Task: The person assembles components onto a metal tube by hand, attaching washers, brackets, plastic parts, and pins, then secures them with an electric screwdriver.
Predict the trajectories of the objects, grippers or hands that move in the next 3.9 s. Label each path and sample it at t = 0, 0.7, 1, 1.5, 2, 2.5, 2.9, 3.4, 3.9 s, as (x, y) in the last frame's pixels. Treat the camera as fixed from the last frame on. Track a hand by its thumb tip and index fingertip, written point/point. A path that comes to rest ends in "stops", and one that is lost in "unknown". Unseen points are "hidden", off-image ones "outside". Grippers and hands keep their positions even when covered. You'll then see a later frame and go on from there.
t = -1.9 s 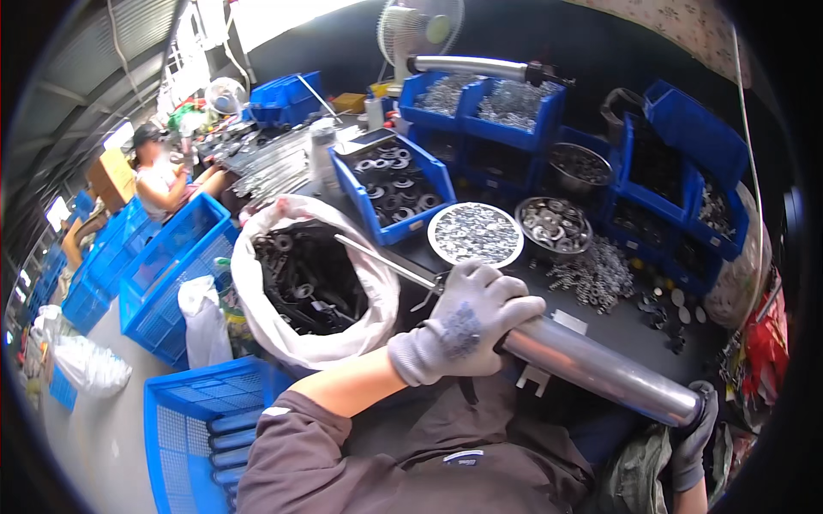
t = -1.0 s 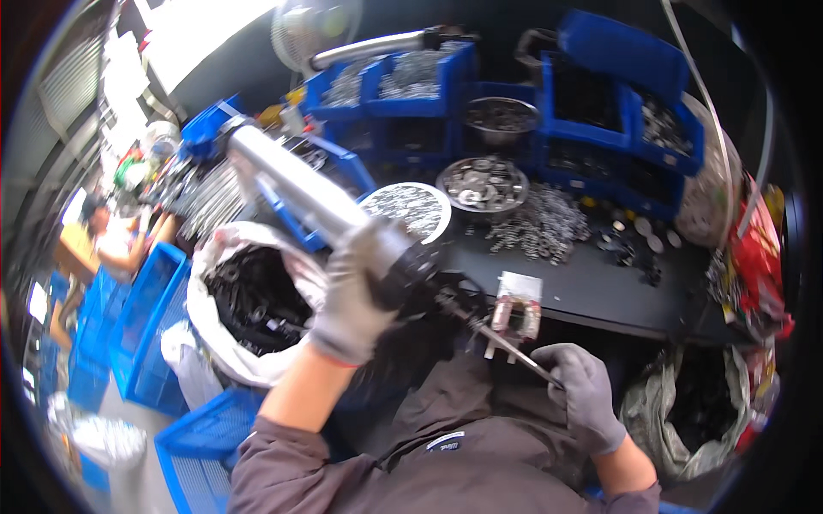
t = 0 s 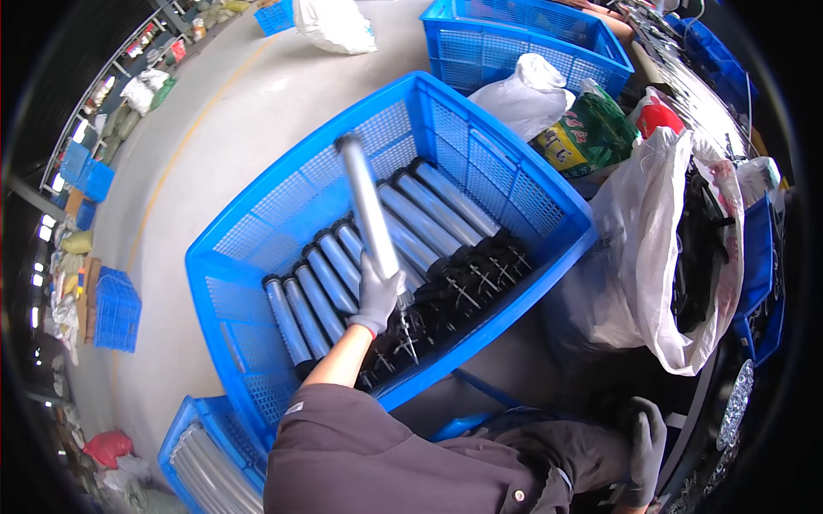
silver tube caulking gun: (375, 234) (397, 275) (393, 277) (397, 259) (397, 259) hidden hidden hidden hidden
left hand: (401, 273)/(366, 245) (432, 282)/(400, 278) (434, 298)/(397, 293) (448, 263)/(403, 257) (455, 225)/(423, 212) (696, 244)/(693, 212) (674, 227)/(669, 216) (738, 335)/(733, 348) unknown
right hand: (643, 411)/(635, 402) (611, 451)/(610, 438) (610, 458)/(608, 449) (610, 463)/(607, 455) (615, 469)/(617, 459) (611, 474)/(613, 462) outside/(637, 509) outside unknown

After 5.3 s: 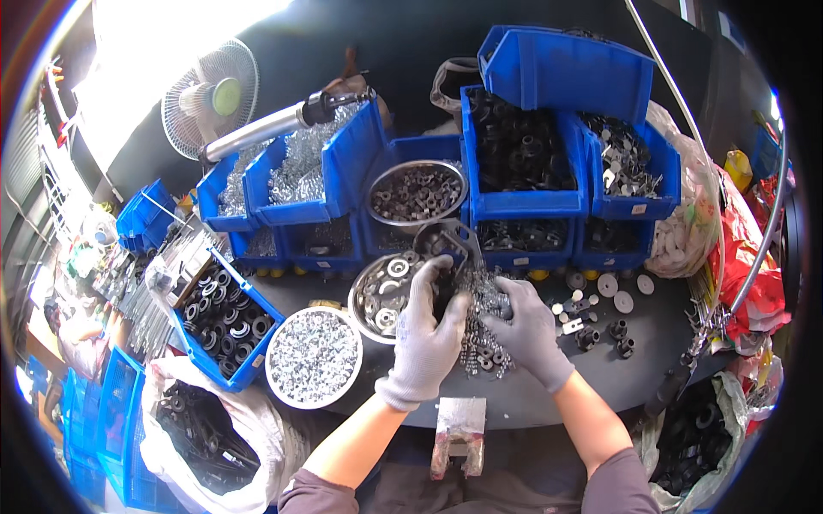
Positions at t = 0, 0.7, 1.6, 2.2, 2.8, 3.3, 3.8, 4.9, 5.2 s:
black caulking gun handle: (447, 263) (523, 326) (524, 329) (503, 325) (513, 320) (517, 332) (472, 340) (436, 380) (472, 385)
small coil spring: (495, 306) (542, 349) (540, 352) (514, 352) (526, 339) hidden hidden hidden hidden
flat metal release plate: hidden hidden hidden hidden (584, 311) (537, 365) (485, 329) (412, 388) (452, 406)
small metal bushing: hidden hidden hidden hidden hidden hidden hidden (521, 358) (488, 383)
left hand: (458, 296)/(443, 264) (530, 355)/(527, 333) (523, 355)/(524, 330) (507, 349)/(513, 328) (520, 341)/(522, 328) (523, 354)/(524, 334) (488, 358)/(489, 324) (403, 420)/(441, 369) (449, 436)/(471, 389)
right hand: (490, 312)/(501, 290) (549, 358)/(549, 361) (543, 360)/(541, 356) (559, 330)/(556, 326) (590, 329)/(592, 320) (539, 404)/(536, 401) (514, 360)/(499, 344) (524, 371)/(526, 359) (487, 400)/(486, 386)

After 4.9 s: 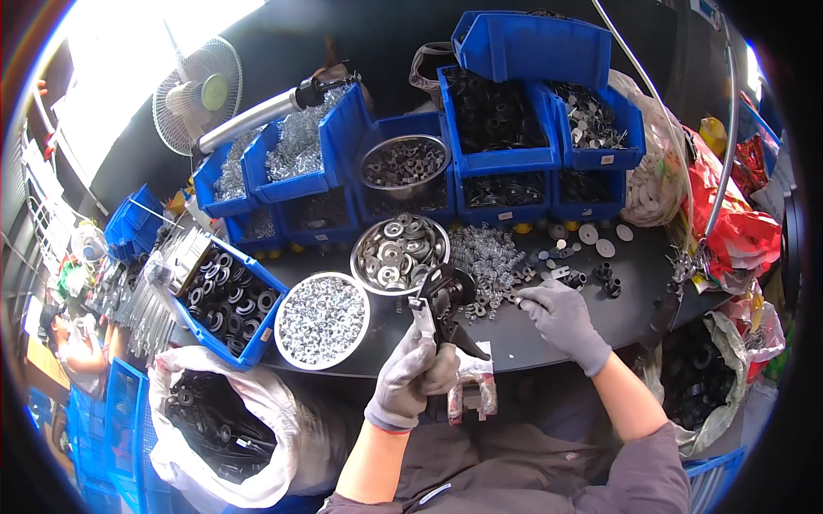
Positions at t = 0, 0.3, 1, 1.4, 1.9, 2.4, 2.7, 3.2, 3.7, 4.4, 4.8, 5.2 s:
black caulking gun handle: (444, 308) (477, 314) (488, 313) (452, 306) (506, 315) (534, 310) (557, 300) (557, 298) (546, 301) (546, 310) (539, 325) (506, 315)
flat metal release plate: (423, 319) (461, 336) (477, 337) (444, 336) (504, 347) hidden hidden hidden hidden (541, 343) (530, 341) (517, 337)
small metal bushing: (517, 298) (492, 306) (499, 316) hidden hidden hidden hidden hidden hidden hidden hidden hidden
long steel rod: hidden hidden hidden hidden hidden hidden hidden hidden hidden (745, 279) (754, 279) (755, 312)
red plastic sack: (730, 216) (730, 216) (730, 216) (730, 216) (719, 216) (712, 217) (715, 211) (724, 225) (722, 216) stops
left hand: (419, 347)/(446, 301) (464, 363)/(476, 322) (483, 362)/(485, 322) (446, 335)/(453, 334) (510, 367)/(503, 316) (539, 351)/(525, 305) (561, 344)/(548, 299) (559, 343)/(546, 296) (553, 343)/(543, 297) (527, 321)/(540, 314) (540, 365)/(546, 329) (524, 365)/(506, 305)
right hand: (522, 309)/(522, 300) (493, 322)/(490, 312) (501, 324)/(502, 317) (657, 291)/(669, 277) (737, 238)/(742, 239) (724, 228)/(731, 221) (719, 222)/(719, 218) (727, 234)/(724, 230) (735, 239)/(731, 234) (755, 282)/(749, 285) (758, 328)/(754, 329) (731, 357)/(725, 346)

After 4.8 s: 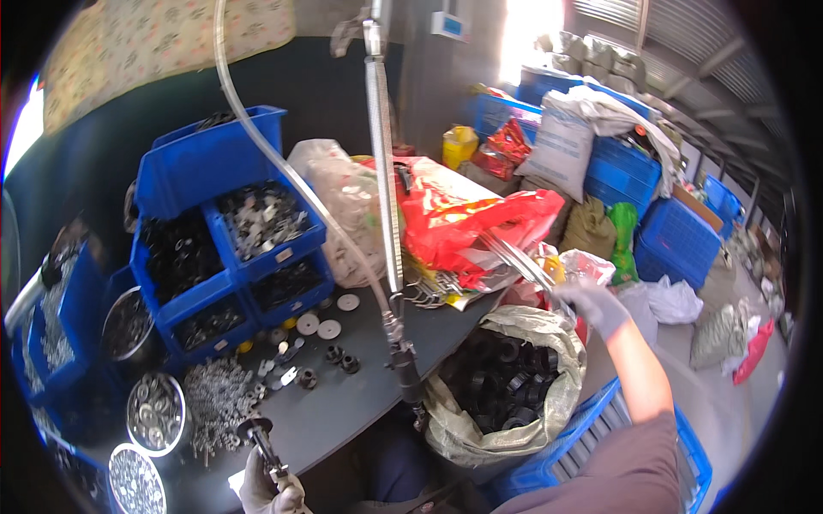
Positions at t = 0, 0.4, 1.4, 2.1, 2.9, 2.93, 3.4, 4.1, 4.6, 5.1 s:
black caulking gun handle: (264, 450) (227, 454) outside hidden hidden hidden hidden hidden hidden outside
flat metal release plate: (274, 460) (246, 469) outside hidden hidden hidden hidden hidden hidden outside
long steel rod: (525, 267) (532, 306) (296, 485) outside outside outside outside outside outside outside
left hand: (285, 481)/(275, 450) (260, 491)/(228, 443) unknown
right hand: (556, 303)/(551, 305) (525, 359)/(511, 353) (289, 461)/(322, 475) outside outside outside outside outside outside outside

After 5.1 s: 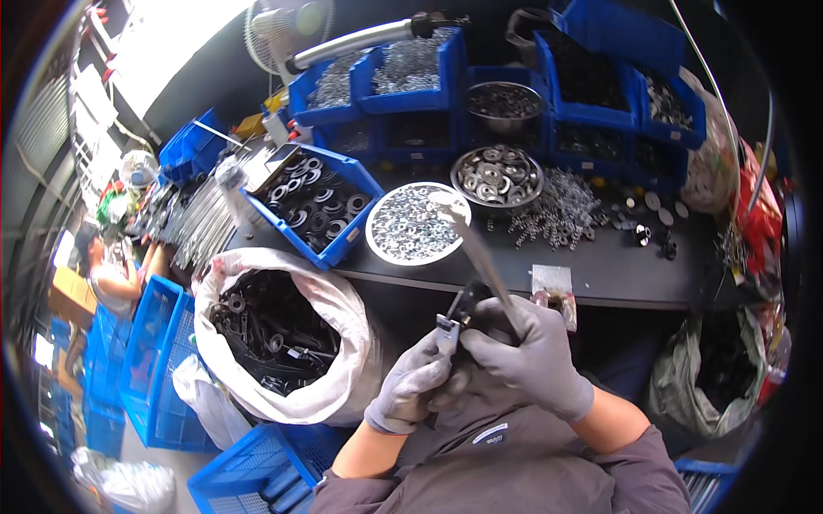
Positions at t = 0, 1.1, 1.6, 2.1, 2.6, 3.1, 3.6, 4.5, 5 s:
black caulking gun handle: (460, 315) (486, 303) (434, 335) (470, 423) (483, 457) (477, 432) (468, 395) (556, 349) (503, 228)
flat metal release plate: (446, 335) (472, 331) (405, 351) (435, 429) (456, 455) (452, 427) (438, 389) (559, 386) hidden
long steel rod: (499, 289) (500, 271) (576, 330) (575, 378) (587, 401) (577, 393) (582, 371) (606, 210) (482, 123)
left hand: (440, 367)/(466, 332) (477, 352)/(480, 309) (386, 384)/(447, 344) (403, 460)/(474, 427) (415, 480)/(476, 460) (421, 447)/(483, 435) (420, 411)/(475, 402) (521, 389)/(559, 340) (509, 276)/(509, 218)
right hand: (471, 336)/(473, 322) (499, 316)/(498, 314) (603, 349)/(587, 325) (573, 390)/(559, 373) (564, 418)/(554, 417) (556, 408)/(548, 406) (535, 385)/(531, 373) (615, 136)/(576, 160) (568, 234)/(537, 241)

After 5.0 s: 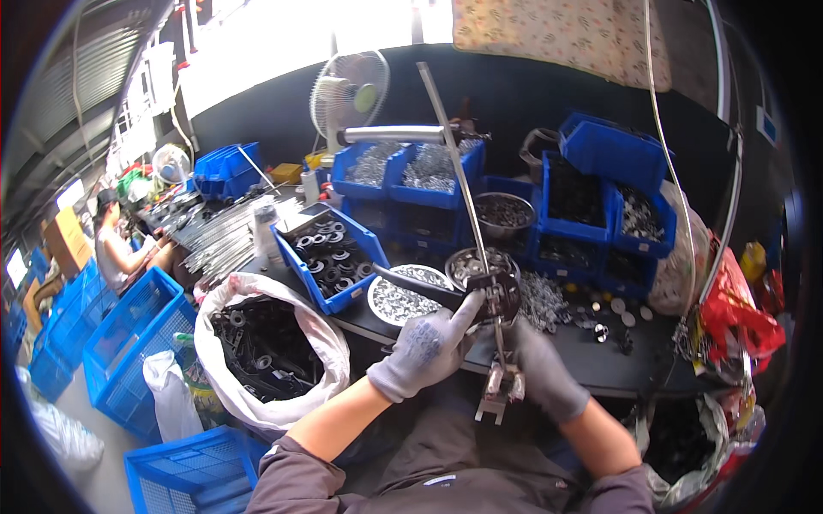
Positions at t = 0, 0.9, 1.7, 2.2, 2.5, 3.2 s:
black caulking gun handle: (473, 301) (487, 285) (494, 296) (491, 294) (500, 325) (492, 417)
long steel rod: (473, 225) (533, 320) (546, 341) (545, 342) (555, 370) (492, 423)
left hand: (472, 337)/(479, 293) (506, 318)/(500, 275) (508, 329)/(508, 283) (509, 339)/(503, 285) (502, 403)/(516, 330) (482, 444)/(495, 436)
right hand: (522, 311)/(498, 316) (533, 362)/(530, 335) (561, 374)/(551, 346) (557, 375)/(547, 354) (546, 382)/(545, 366) (512, 441)/(511, 435)

